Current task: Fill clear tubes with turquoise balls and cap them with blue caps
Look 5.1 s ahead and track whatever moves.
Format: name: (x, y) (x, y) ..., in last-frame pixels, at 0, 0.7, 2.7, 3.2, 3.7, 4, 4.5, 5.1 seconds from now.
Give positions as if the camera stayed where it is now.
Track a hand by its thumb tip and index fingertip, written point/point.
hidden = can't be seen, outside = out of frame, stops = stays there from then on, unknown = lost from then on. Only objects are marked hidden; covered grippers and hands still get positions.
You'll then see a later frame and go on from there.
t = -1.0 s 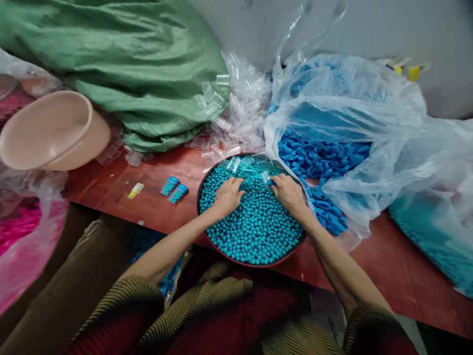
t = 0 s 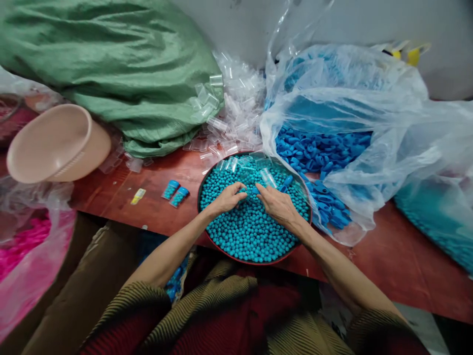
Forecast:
clear tube of turquoise balls with blue cap: (246, 191) (253, 195) (218, 193) (174, 195) stops
clear tube of turquoise balls with blue cap: hidden hidden hidden hidden hidden (253, 180) (258, 183) (258, 193)
left hand: (248, 194)/(248, 192) (249, 198)/(250, 191) (221, 198)/(221, 190) (218, 184)/(219, 176) (250, 184)/(248, 176) (253, 185)/(254, 179) (262, 188)/(260, 185) (259, 200)/(262, 182)
right hand: (258, 196)/(254, 187) (261, 196)/(259, 197) (248, 210)/(246, 194) (282, 195)/(285, 193) (275, 194)/(278, 195) (265, 185)/(265, 186) (266, 184)/(264, 183) (265, 194)/(262, 196)

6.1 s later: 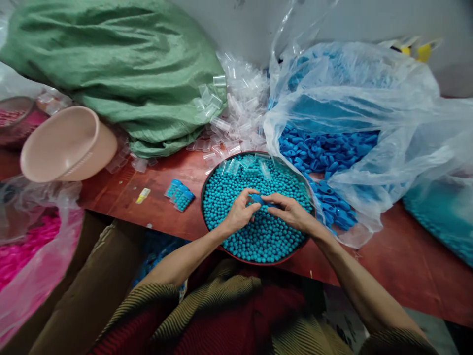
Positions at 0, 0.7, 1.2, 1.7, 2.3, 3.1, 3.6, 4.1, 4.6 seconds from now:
clear tube of turquoise balls with blue cap: (256, 199) (256, 199) (251, 204) (184, 185) (184, 192) stops
clear tube of turquoise balls with blue cap: hidden hidden hidden hidden (246, 162) (249, 163) (255, 177) (248, 182) (247, 191)
left hand: (261, 205)/(260, 195) (265, 205)/(262, 192) (260, 208)/(257, 204) (185, 188)/(181, 178) (250, 180)/(253, 169) (258, 184)/(256, 174) (254, 186)/(258, 177) (248, 188)/(249, 174) (250, 190)/(248, 184)
right hand: (267, 209)/(260, 203) (247, 223)/(253, 191) (242, 223)/(247, 198) (281, 179)/(279, 173) (297, 168)/(293, 165) (271, 186)/(273, 183) (270, 176)/(266, 168) (252, 189)/(254, 188) (258, 188)/(257, 187)

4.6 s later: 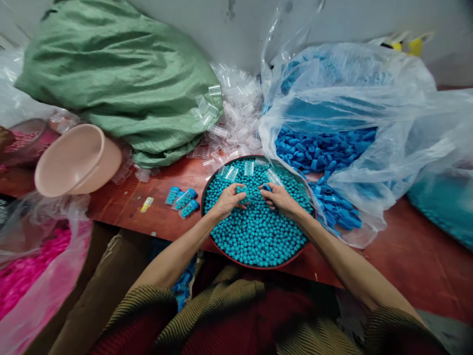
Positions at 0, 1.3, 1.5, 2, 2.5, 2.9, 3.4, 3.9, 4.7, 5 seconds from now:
clear tube of turquoise balls with blue cap: (246, 194) (252, 200) (250, 200) (252, 201) (252, 203) (248, 205) (168, 199) (153, 214) stops
bunch of clear tubes: hidden hidden hidden hidden hidden hidden hidden hidden (233, 184) (233, 195)
left hand: (249, 193)/(247, 187) (256, 206)/(258, 191) (254, 205)/(254, 194) (257, 210)/(258, 193) (258, 209)/(259, 193) (256, 207)/(254, 204) (170, 199)/(167, 193) (192, 197)/(195, 191) (237, 173)/(238, 177) (235, 184)/(233, 187)
right hand: (257, 191)/(256, 190) (260, 202)/(255, 204) (261, 207)/(253, 204) (259, 198)/(260, 184) (246, 218)/(252, 192) (239, 219)/(246, 198) (225, 249)/(217, 240) (266, 183)/(269, 174) (247, 210)/(247, 206) (248, 190)/(244, 190)

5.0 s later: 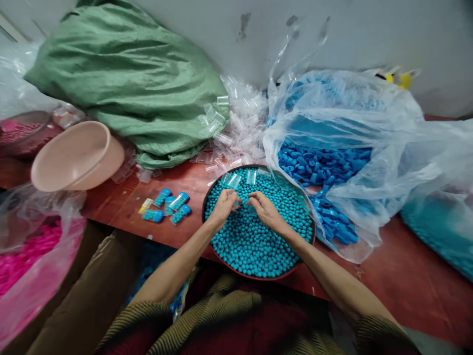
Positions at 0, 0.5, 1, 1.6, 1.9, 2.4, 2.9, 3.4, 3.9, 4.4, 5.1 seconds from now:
bunch of clear tubes: (236, 202) (243, 205) (242, 205) (249, 207) (251, 209) (253, 212) (252, 212) (251, 211) (247, 212) (247, 212) (250, 215)
left hand: (239, 191)/(236, 194) (254, 215)/(243, 199) (248, 214)/(246, 201) (251, 217)/(251, 201) (249, 219)/(254, 206) (255, 228)/(257, 201) (251, 226)/(251, 208) (251, 229)/(251, 205) (251, 224)/(248, 206) (253, 227)/(250, 203) (248, 230)/(251, 209)
right hand: (251, 198)/(247, 198) (248, 199)/(241, 199) (250, 186)/(250, 183) (264, 180)/(266, 177) (261, 197)/(254, 192) (254, 204)/(253, 207) (227, 188)/(222, 174) (251, 191)/(244, 183) (252, 192)/(245, 182) (255, 204)/(249, 198) (256, 206)/(248, 203)

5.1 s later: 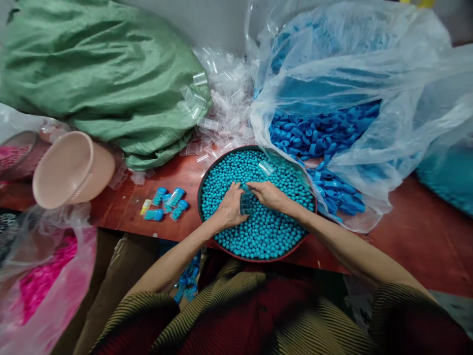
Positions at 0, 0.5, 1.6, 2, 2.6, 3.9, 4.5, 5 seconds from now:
bunch of clear tubes: (247, 201) (249, 197) (253, 198) (256, 196) (247, 194) hidden hidden (245, 185)
left hand: (246, 215)/(247, 195) (249, 212)/(249, 186) (251, 216)/(254, 191) (251, 212)/(257, 185) (243, 202)/(250, 177) (231, 207)/(232, 183) (241, 203)/(238, 179) (256, 191)/(255, 174)
right hand: (251, 191)/(243, 189) (263, 170)/(260, 161) (251, 185)/(247, 187) (259, 190)/(258, 194) (241, 240)/(242, 234) (275, 171)/(268, 171) (259, 161)/(259, 174) (240, 170)/(237, 166)

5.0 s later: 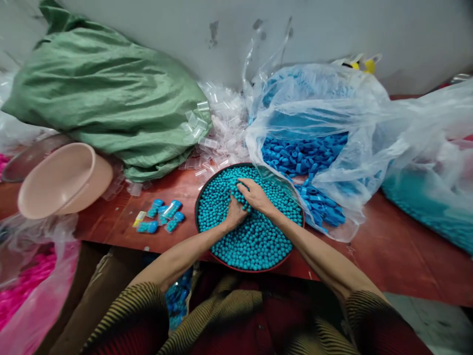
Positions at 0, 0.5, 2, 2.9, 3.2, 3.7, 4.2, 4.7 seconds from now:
bunch of clear tubes: (241, 197) (246, 194) (240, 203) (242, 206) (238, 208) hidden hidden hidden
handful of blue caps: hidden hidden (286, 161) (262, 186) (258, 189) stops
left hand: (251, 203)/(250, 187) (257, 210)/(237, 179) (242, 211)/(237, 202) (245, 213)/(241, 207) (240, 214)/(237, 209) (242, 218)/(243, 210) (246, 222)/(246, 206) (247, 222)/(247, 212)
right hand: (237, 182)/(234, 180) (252, 169)/(244, 171) (291, 150)/(286, 157) (273, 198)/(266, 196) (260, 202)/(265, 199) (249, 209)/(242, 204) (249, 212)/(249, 216) (251, 221)/(248, 225)

